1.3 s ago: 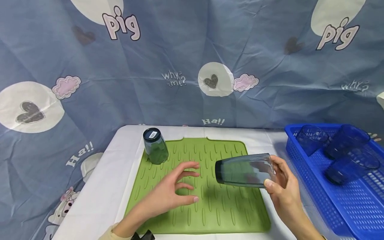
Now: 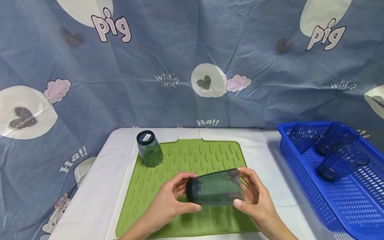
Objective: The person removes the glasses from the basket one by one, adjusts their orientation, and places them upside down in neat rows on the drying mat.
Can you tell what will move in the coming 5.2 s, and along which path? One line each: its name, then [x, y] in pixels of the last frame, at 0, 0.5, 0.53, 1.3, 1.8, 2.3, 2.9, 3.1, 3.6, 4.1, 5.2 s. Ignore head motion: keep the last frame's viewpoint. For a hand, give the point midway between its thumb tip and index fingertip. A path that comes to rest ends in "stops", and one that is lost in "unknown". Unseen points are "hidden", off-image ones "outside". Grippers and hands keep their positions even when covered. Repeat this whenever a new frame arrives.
blue-tinted drinking glass: [215, 189] [211, 186] [211, 186] [203, 181] [195, 172] [186, 170] [182, 171] [182, 172] [178, 173] [177, 169] [188, 154]
left hand: [196, 191] [190, 186] [190, 186] [183, 181] [177, 173] [169, 165] [166, 162] [165, 162] [167, 165] [169, 162] [181, 146]
right hand: [231, 185] [227, 184] [226, 184] [226, 183] [229, 180] [232, 178] [235, 175] [236, 175] [237, 175] [236, 175] [239, 172]

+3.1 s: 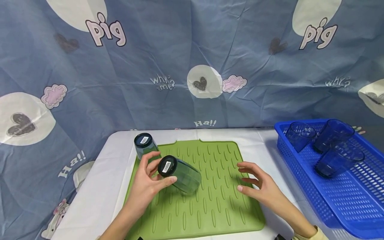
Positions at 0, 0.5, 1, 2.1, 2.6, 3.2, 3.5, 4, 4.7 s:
blue-tinted drinking glass: [180, 174] [176, 175] [175, 171] [186, 155] [190, 150] [193, 147] stops
left hand: [164, 165] [166, 167] [167, 164] [179, 148] [185, 142] [189, 140] stops

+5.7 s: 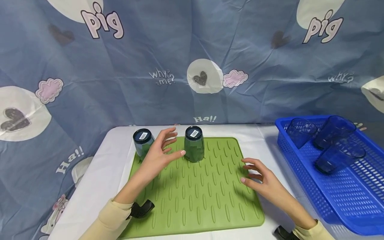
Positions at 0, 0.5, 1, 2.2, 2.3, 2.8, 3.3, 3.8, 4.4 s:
left hand: [177, 139] [176, 154] [178, 164] [192, 189] [192, 190] [192, 190] [194, 193] stops
right hand: [238, 168] [238, 168] [238, 168] [242, 166] [243, 165] [250, 162] [264, 160] [287, 158] [309, 128]

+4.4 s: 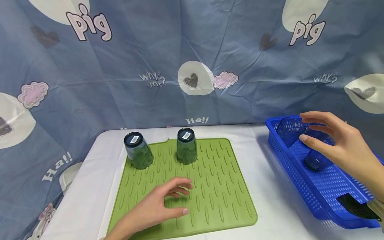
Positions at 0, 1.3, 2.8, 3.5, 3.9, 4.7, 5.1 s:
blue-tinted drinking glass with red sticker: [320, 157] [320, 157] [328, 153] [328, 152] [332, 147] [342, 138] [343, 134]
left hand: [186, 196] [185, 200] [181, 199] [180, 197] [177, 189] [176, 185] [175, 183]
right hand: [297, 127] [322, 133] [325, 144] [325, 143] [334, 136] [346, 127] unknown

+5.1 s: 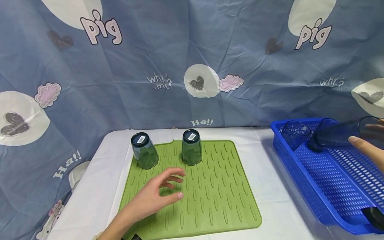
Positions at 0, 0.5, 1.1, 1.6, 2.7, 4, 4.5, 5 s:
blue-tinted drinking glass with red sticker: [346, 137] [345, 132] [321, 134] [293, 138] [255, 151] [218, 180] [216, 181] [213, 180]

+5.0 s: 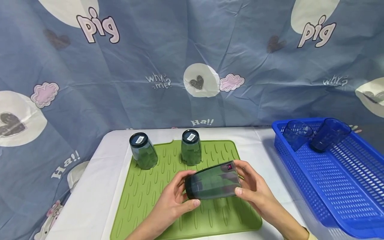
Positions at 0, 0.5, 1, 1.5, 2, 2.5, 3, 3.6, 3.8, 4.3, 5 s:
blue-tinted drinking glass with red sticker: [212, 182] [211, 180] [206, 176] [200, 172] [199, 177] [194, 182] [194, 180] [203, 175] [207, 170] [220, 166] [225, 150]
left hand: [194, 187] [190, 183] [185, 179] [180, 174] [181, 175] [182, 178] [184, 175] [196, 163] [201, 160] [217, 158] [225, 142]
right hand: [229, 175] [228, 175] [233, 168] [241, 163] [246, 160] [247, 162] stops

